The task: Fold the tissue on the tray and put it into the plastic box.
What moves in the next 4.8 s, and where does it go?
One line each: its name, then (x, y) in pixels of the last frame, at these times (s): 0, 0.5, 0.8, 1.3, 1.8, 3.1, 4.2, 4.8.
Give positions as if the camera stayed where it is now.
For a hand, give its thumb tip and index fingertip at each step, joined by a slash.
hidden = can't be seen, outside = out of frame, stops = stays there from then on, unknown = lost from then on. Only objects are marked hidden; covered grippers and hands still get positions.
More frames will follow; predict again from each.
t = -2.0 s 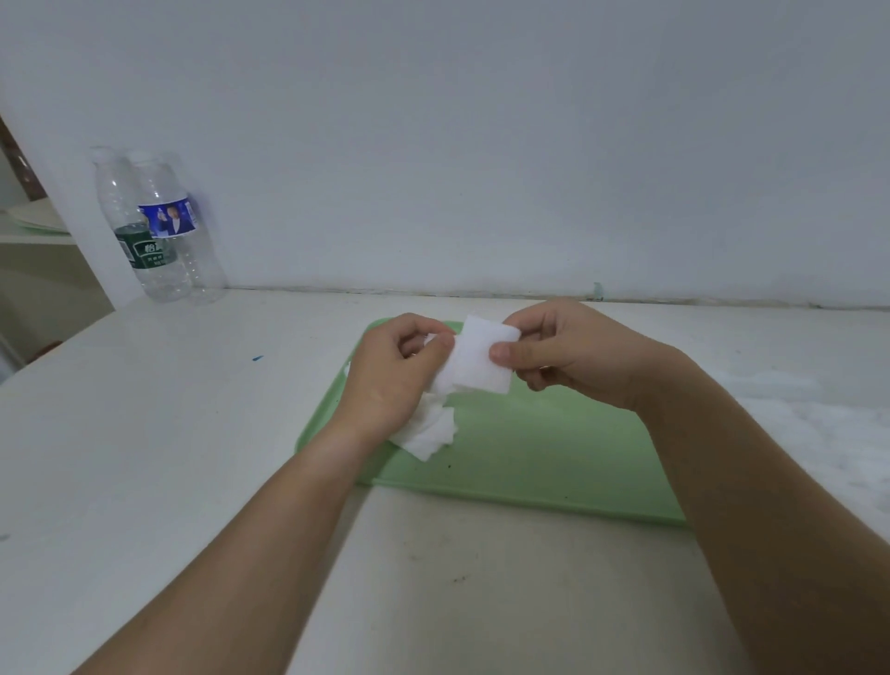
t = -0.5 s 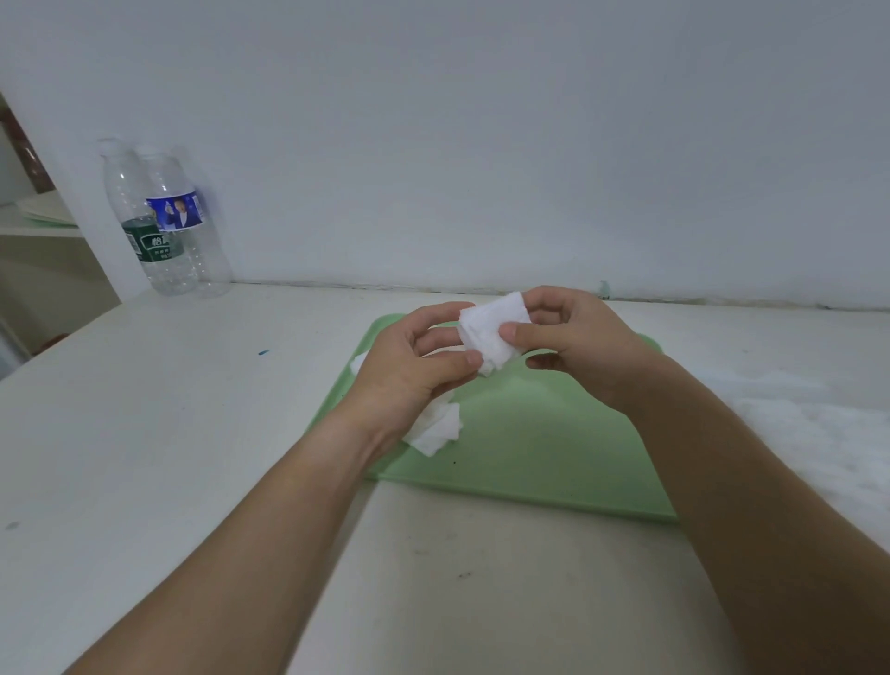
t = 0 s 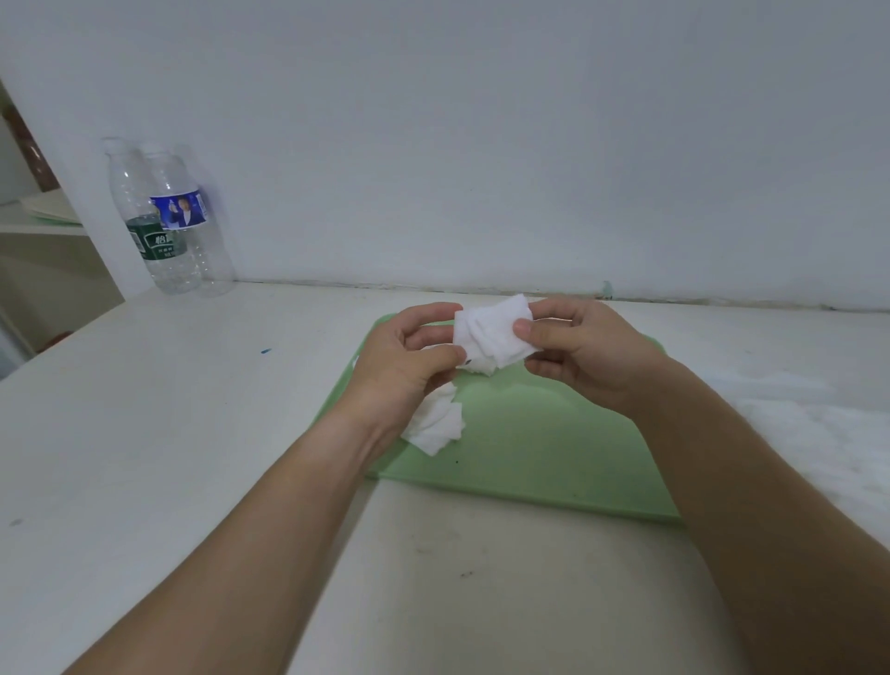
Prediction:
stack of white tissue squares: (494, 333) (514, 324) (477, 336) (467, 341) (462, 339) (374, 312) (433, 332) (470, 347)
white tissue square: hidden hidden hidden hidden hidden (404, 391) (475, 332) (472, 342)
left hand: (462, 357)/(465, 314) (438, 344)/(446, 317) (453, 329)/(446, 306) (465, 343)/(449, 321) (462, 331)/(452, 328) (377, 314)/(380, 305) (440, 331)/(434, 316) (449, 324)/(482, 330)
right hand: (515, 327)/(507, 319) (524, 318)/(527, 314) (496, 348)/(496, 328) (484, 344)/(491, 333) (476, 348)/(486, 336) (420, 406)/(417, 375) (475, 312)/(468, 297) (466, 324)/(485, 310)

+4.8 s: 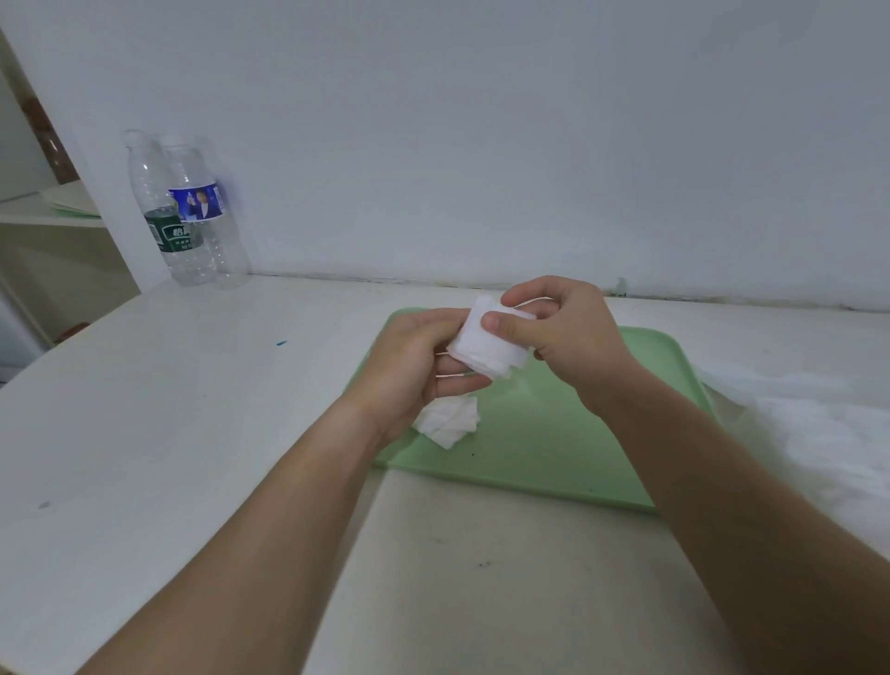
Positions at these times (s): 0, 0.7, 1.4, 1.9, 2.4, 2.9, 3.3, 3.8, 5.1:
stack of white tissue squares: (488, 341) (523, 340) outside outside outside outside outside hidden hidden
left hand: (468, 317)/(501, 324) (525, 331)/(523, 311) outside outside outside outside outside (854, 370)/(867, 342) (419, 325)/(438, 317)
right hand: (485, 318)/(504, 304) (511, 339)/(514, 319) outside outside outside outside outside outside (505, 340)/(509, 312)

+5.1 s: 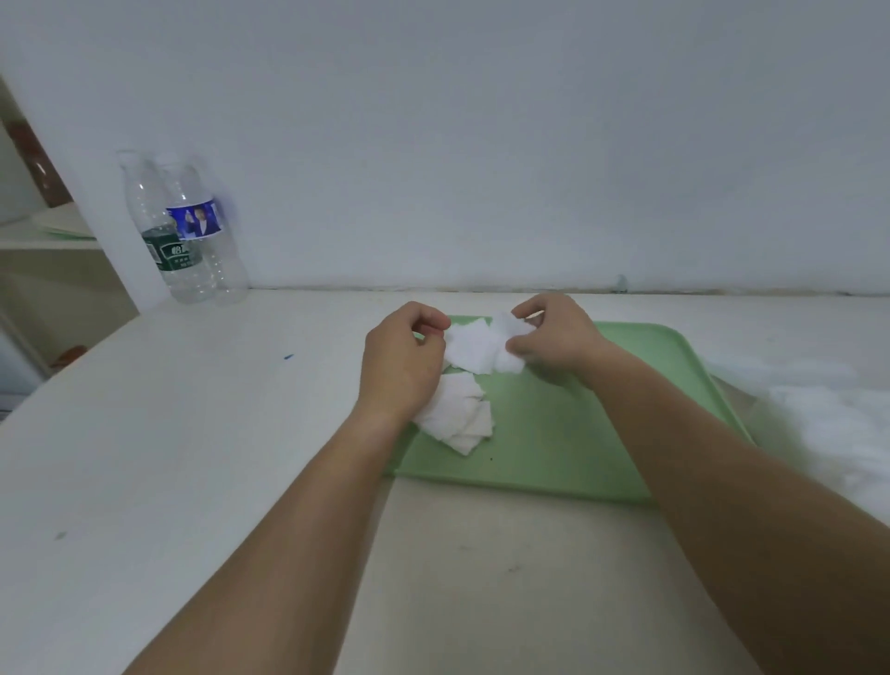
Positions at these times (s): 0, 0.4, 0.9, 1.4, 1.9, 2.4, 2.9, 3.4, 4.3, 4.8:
stack of white tissue squares: (510, 342) (529, 328) (500, 335) (502, 337) (500, 329) (491, 340) (492, 348) (471, 325) (437, 325) (473, 351)
white tissue square: (471, 347) (471, 347) (471, 347) (471, 347) (471, 347) (471, 347) (471, 347) (471, 347) (515, 402) (526, 350)
left hand: (428, 332)/(447, 324) (494, 325)/(484, 312) (482, 325)/(469, 326) (472, 316)/(468, 331) (470, 324)/(456, 308) (488, 336)/(477, 319) (493, 342)/(474, 323) (475, 314)/(471, 311) (439, 308)/(435, 311) (486, 336)/(472, 329)
right hand: (513, 342)/(515, 315) (539, 321)/(543, 295) (523, 311)/(516, 296) (532, 318)/(526, 309) (539, 316)/(539, 300) (512, 336)/(511, 312) (504, 322)/(496, 316) (507, 305)/(501, 295) (504, 405)/(493, 383) (511, 340)/(520, 324)

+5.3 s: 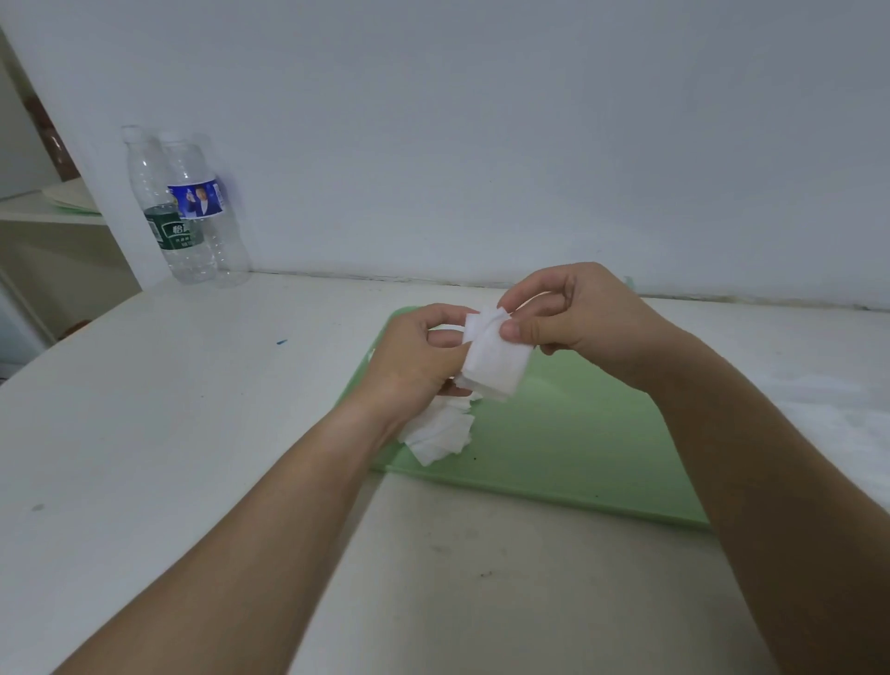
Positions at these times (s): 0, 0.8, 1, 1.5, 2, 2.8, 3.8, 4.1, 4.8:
stack of white tissue squares: (481, 351) (456, 327) (386, 313) (378, 310) (388, 311) (435, 312) (376, 310) (387, 313) (416, 317)
white tissue square: hidden hidden (441, 337) (434, 343) (472, 306) (447, 307) hidden hidden hidden
white tissue square: hidden hidden hidden hidden (435, 346) (435, 346) (439, 357) (458, 307) (425, 301)
left hand: (486, 350)/(487, 324) (456, 325)/(444, 303) (386, 308)/(373, 297) (375, 308)/(366, 299) (384, 307)/(373, 296) (433, 300)/(429, 295) (374, 297)/(360, 293) (381, 301)/(363, 295) (414, 301)/(412, 297)
right hand: (501, 334)/(502, 315) (511, 297)/(518, 289) (504, 314)/(488, 312) (455, 336)/(469, 334) (478, 316)/(492, 282) (449, 305)/(467, 282) (447, 368)/(451, 357) (461, 314)/(460, 303) (427, 308)/(434, 311)

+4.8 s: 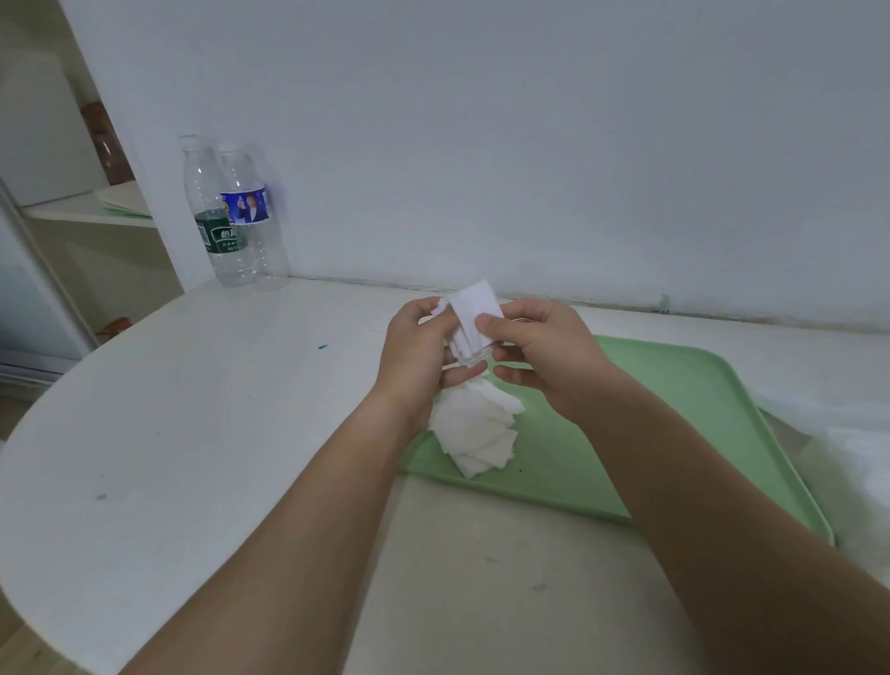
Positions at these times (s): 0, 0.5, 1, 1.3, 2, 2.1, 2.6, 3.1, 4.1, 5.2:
stack of white tissue squares: (463, 328) (465, 317) (392, 315) (392, 312) (433, 318) (432, 319) (464, 323) (408, 312) (434, 315) (504, 352)
white tissue square: hidden hidden (447, 364) (446, 363) (475, 295) (463, 302) (466, 313) hidden hidden hidden
small wad of white tissue squares: hidden hidden hidden hidden (459, 364) (459, 364) (459, 364) (459, 364) (506, 315) (543, 349)
left hand: (462, 313)/(458, 308) (468, 307)/(454, 302) (387, 309)/(363, 305) (385, 306)/(359, 301) (436, 310)/(423, 306) (455, 309)/(449, 311) (437, 287)/(470, 308) (401, 302)/(403, 304) (433, 302)/(429, 300) (516, 339)/(511, 327)
right hand: (477, 320)/(482, 323) (479, 315)/(498, 326) (463, 357)/(481, 362) (452, 376)/(485, 363) (482, 299)/(477, 297) (475, 306)/(472, 300) (476, 317)/(484, 312) (477, 334)/(479, 339) (506, 315)/(506, 299) (543, 346)/(550, 302)

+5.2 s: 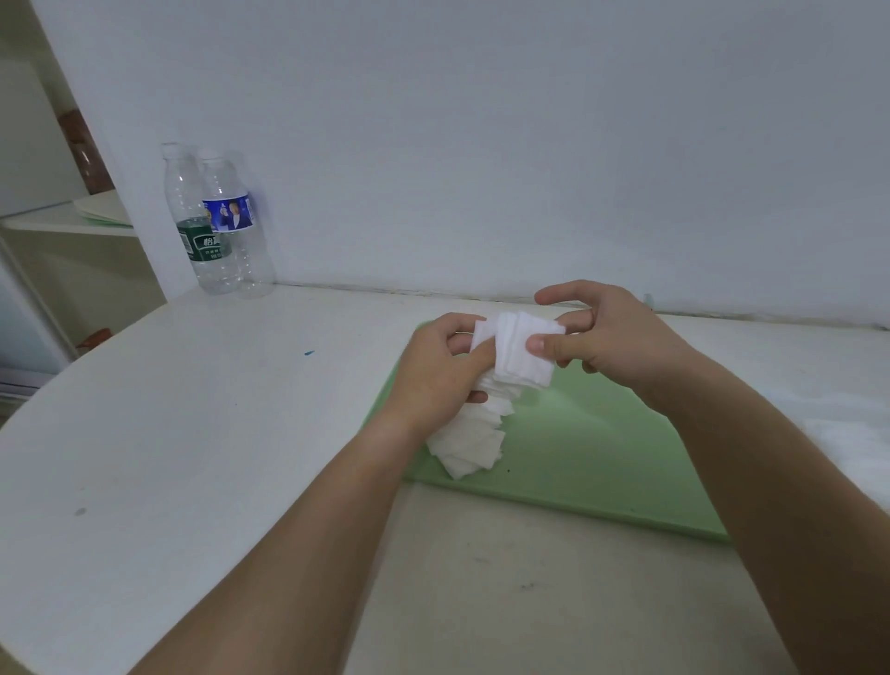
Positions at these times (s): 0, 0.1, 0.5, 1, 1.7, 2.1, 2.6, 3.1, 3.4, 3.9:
stack of white tissue squares: (489, 353) (489, 355) (509, 354) (509, 352) (569, 364) outside outside outside outside outside
left hand: (501, 339)/(496, 328) (499, 336)/(498, 329) (492, 324)/(496, 334) (493, 312)/(506, 325) (557, 369)/(538, 293) (709, 404)/(734, 372) outside outside outside outside
right hand: (527, 346)/(533, 303) (525, 346)/(532, 306) (518, 347)/(526, 310) (511, 339)/(527, 324) (560, 361)/(554, 348) outside outside outside outside outside

